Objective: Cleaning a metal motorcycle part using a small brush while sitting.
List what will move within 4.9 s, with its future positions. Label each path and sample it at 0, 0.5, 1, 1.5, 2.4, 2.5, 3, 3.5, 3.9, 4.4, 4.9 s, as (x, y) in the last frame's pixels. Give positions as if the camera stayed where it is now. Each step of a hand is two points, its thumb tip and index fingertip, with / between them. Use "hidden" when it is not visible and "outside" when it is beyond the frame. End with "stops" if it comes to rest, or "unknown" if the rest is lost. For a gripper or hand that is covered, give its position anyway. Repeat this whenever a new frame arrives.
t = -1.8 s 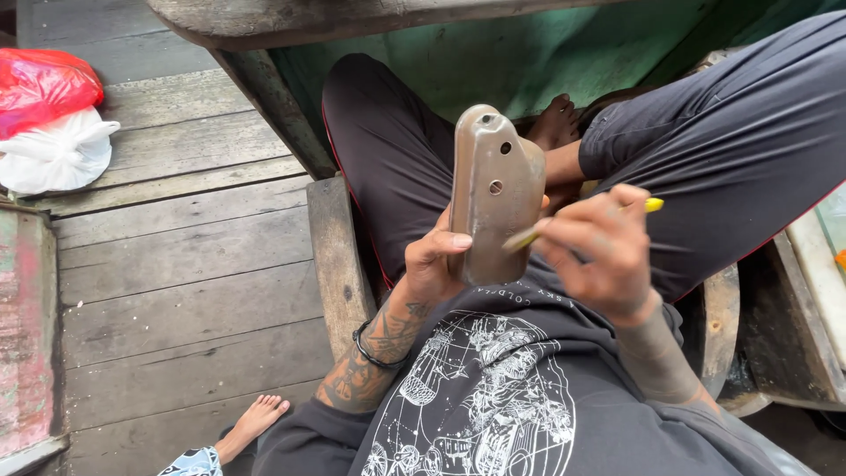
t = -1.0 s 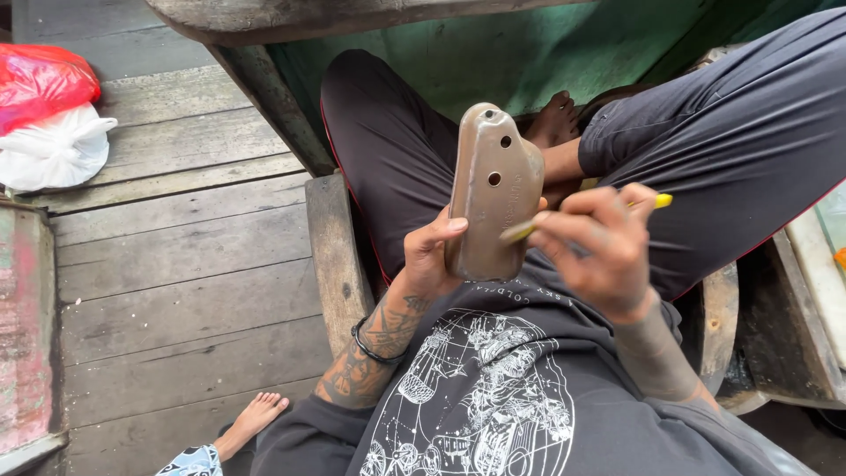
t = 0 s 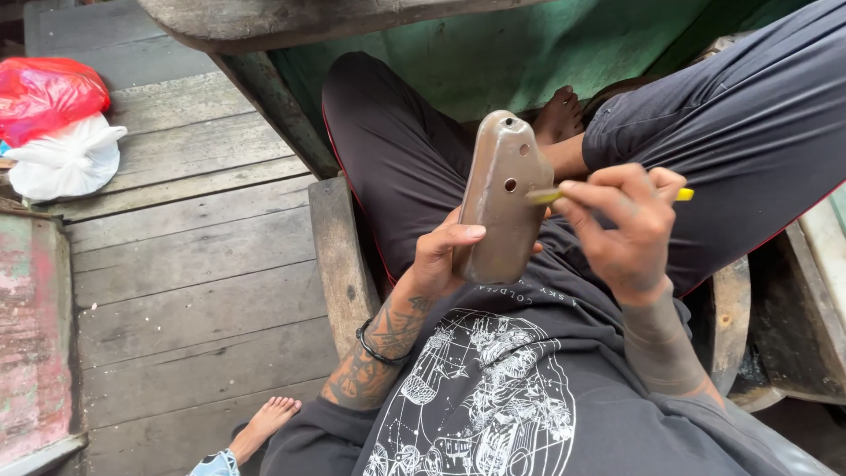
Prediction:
brownish metal cover with holes: (504, 198) (505, 199) (510, 208) (509, 205) (488, 187) (485, 186) (483, 179) (491, 190) stops
small yellow-handled brush: (609, 196) (599, 204) (615, 191) (600, 202) (570, 213) (601, 190) (556, 224) (592, 198) (597, 194) (559, 225) (573, 207)
left hand: (486, 227)/(527, 192) (488, 238)/(523, 199) (489, 242)/(521, 212) (497, 226)/(524, 199) (485, 203)/(496, 179) (480, 201)/(494, 174) (475, 197)/(490, 172) (485, 209)/(497, 182) (492, 202)/(498, 183) (488, 201)/(496, 181) (491, 210)/(504, 181)
right hand: (553, 194)/(562, 187) (542, 205)/(548, 198) (558, 192)/(566, 187) (542, 212)/(545, 208) (518, 228)/(519, 220) (546, 198)/(555, 190) (502, 239)/(508, 233) (534, 205)/(539, 200) (545, 201)/(553, 191) (509, 239)/(511, 230) (519, 217)/(525, 209)

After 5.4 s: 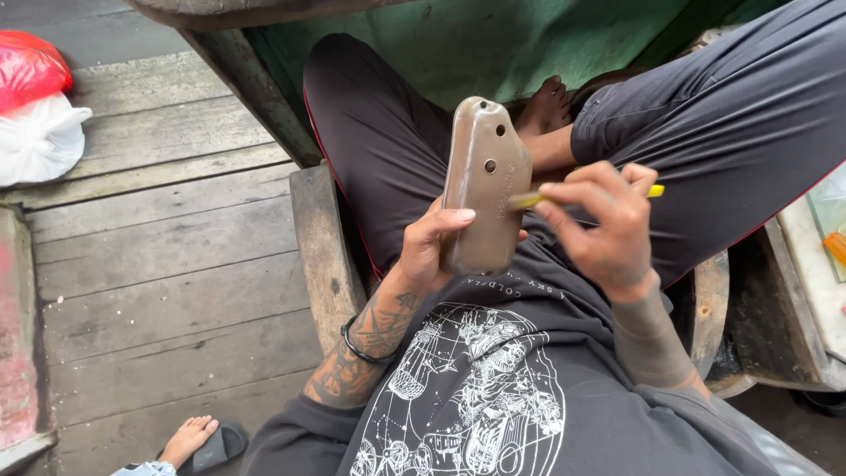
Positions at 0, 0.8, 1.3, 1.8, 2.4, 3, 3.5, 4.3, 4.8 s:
small yellow-handled brush: (587, 196) (569, 209) (559, 212) (568, 201) (568, 195) (567, 202) (588, 190) (562, 206) (582, 192)
left hand: (486, 209)/(502, 182) (474, 198)/(489, 174) (461, 207)/(475, 179) (474, 205)/(482, 183) (476, 212)/(484, 191) (488, 218)/(494, 198) (486, 212)/(491, 195) (490, 215)/(494, 198) (474, 214)/(489, 188)
right hand: (534, 203)/(540, 192) (519, 226)/(527, 213) (523, 235)/(530, 220) (533, 218)/(540, 203) (530, 210)/(535, 196) (518, 225)/(523, 211) (535, 206)/(541, 192) (515, 223)/(525, 208) (538, 197)/(552, 193)

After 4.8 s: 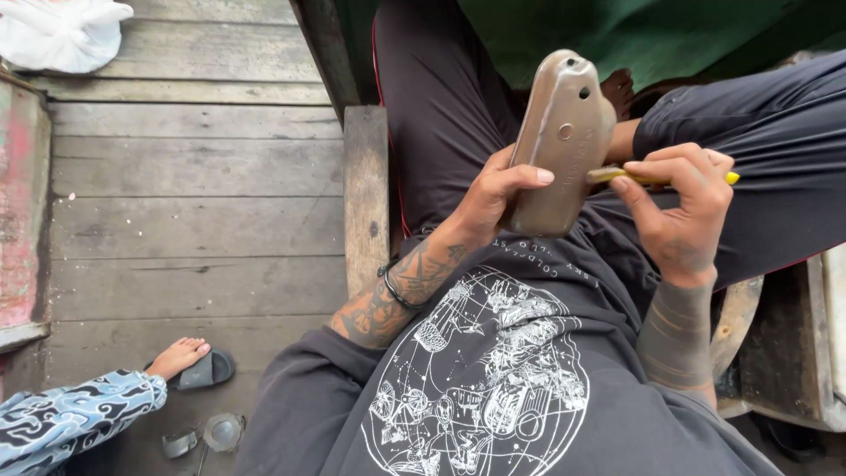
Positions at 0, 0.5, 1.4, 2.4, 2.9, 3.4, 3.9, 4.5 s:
brownish metal cover with holes: (560, 145) (553, 141) (555, 140) (557, 137) (545, 132) (542, 127) (533, 118) (580, 158)
small yellow-handled brush: (662, 176) (612, 192) (636, 184) (620, 186) (619, 191) (588, 184) (582, 196) (613, 195)
left hand: (545, 176)/(563, 155) (538, 170)/(555, 149) (551, 160)/(553, 146) (551, 161)/(549, 155) (540, 151)/(542, 140) (546, 180)/(545, 165) (540, 165)/(536, 147) (573, 208)/(571, 184)
right hand: (612, 173)/(629, 171) (562, 198)/(576, 193) (577, 184)/(592, 182) (559, 190)/(577, 183) (565, 185)/(577, 182) (579, 174)/(585, 176) (574, 184)/(582, 188) (613, 168)/(617, 174)

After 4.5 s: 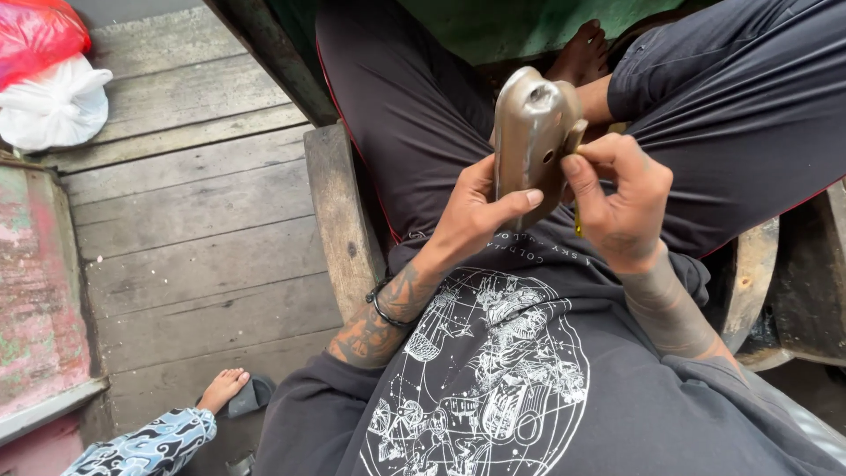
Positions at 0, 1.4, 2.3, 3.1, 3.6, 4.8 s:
brownish metal cover with holes: (535, 145) (530, 148) (512, 134) (512, 151) (523, 126) (435, 134)
small yellow-handled brush: (576, 178) (629, 151) (638, 149) (599, 145) (607, 153) (567, 168)
left hand: (539, 199)/(532, 174) (529, 198)/(522, 187) (510, 180)/(521, 158) (519, 183)/(541, 176) (498, 157)/(524, 141) (457, 200)/(391, 70)
right hand: (570, 151)/(576, 156) (581, 150)/(591, 140) (574, 143)/(589, 135) (587, 135)/(580, 117) (586, 146)/(582, 118) (550, 169)/(540, 168)

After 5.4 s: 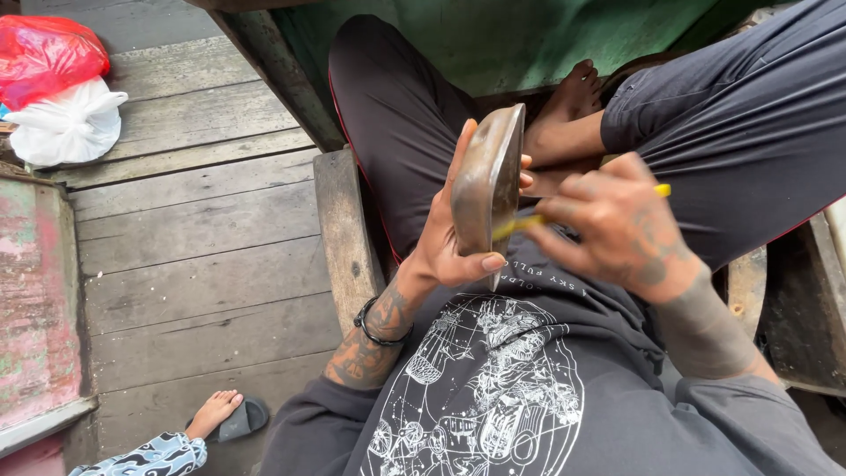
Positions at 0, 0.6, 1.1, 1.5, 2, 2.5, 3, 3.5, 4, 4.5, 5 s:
brownish metal cover with holes: (488, 188) (482, 183) (479, 195) (464, 211) (470, 257) (465, 249) (475, 188) (505, 200) (521, 216) (521, 220) (518, 212)
small yellow-handled brush: (580, 212) (584, 211) (579, 218) (575, 232) (566, 229) (576, 233) (601, 200) (604, 201) (613, 198) (643, 163) (614, 204)
left hand: (499, 261)/(468, 126) (497, 247)/(462, 118) (506, 276)/(446, 146) (497, 222)/(504, 167) (502, 307)/(413, 218) (492, 303)/(398, 201) (486, 249)/(436, 120) (506, 231)/(535, 176) (522, 228)/(551, 191) (536, 226)/(541, 164) (529, 222)/(536, 154)
right hand: (524, 227)/(537, 214) (531, 223)/(572, 225) (531, 225)/(560, 224) (523, 235)/(562, 243) (518, 234)/(554, 236) (532, 238)/(558, 238) (542, 199)/(566, 202) (545, 206)/(565, 206) (561, 200)/(587, 201) (584, 155)/(611, 165) (560, 205)/(588, 218)

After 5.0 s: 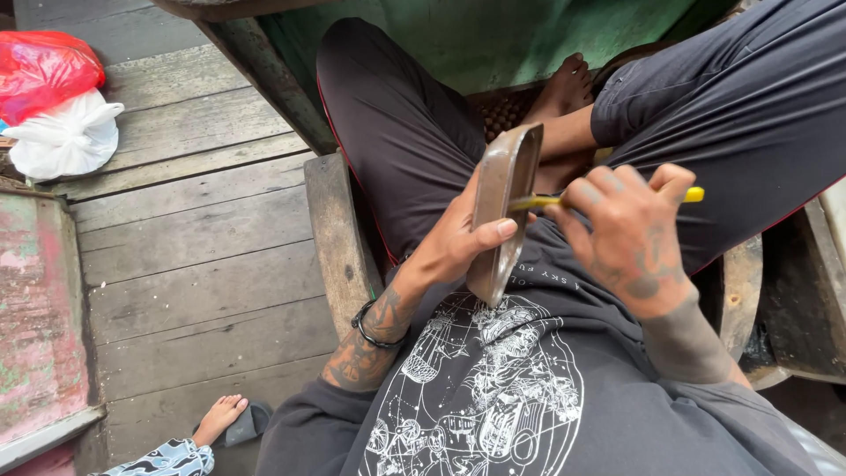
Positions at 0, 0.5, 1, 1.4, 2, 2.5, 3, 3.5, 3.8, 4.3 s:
brownish metal cover with holes: (504, 212) (497, 207) (476, 185) (478, 188) (491, 194) (492, 196) (447, 179) (456, 184) (458, 176) (489, 199)
small yellow-handled brush: (601, 200) (587, 193) (533, 189) (529, 195) (529, 224) (528, 233) (517, 257) (557, 235) (561, 212) (575, 190)
left hand: (513, 222)/(521, 153) (510, 224)/(499, 134) (495, 215)/(493, 144) (503, 226)/(490, 143) (510, 232)/(484, 133) (513, 226)/(515, 169) (498, 234)/(461, 142) (486, 243)/(400, 128) (478, 225)/(457, 151) (492, 219)/(484, 140)
right hand: (548, 202)/(576, 215) (537, 201)/(568, 208) (520, 186)/(530, 178) (514, 196)/(523, 188) (502, 226)/(508, 225) (509, 233)/(505, 235) (496, 260)/(503, 261) (525, 239)/(531, 235) (532, 217)/(539, 213) (535, 203)/(538, 198)

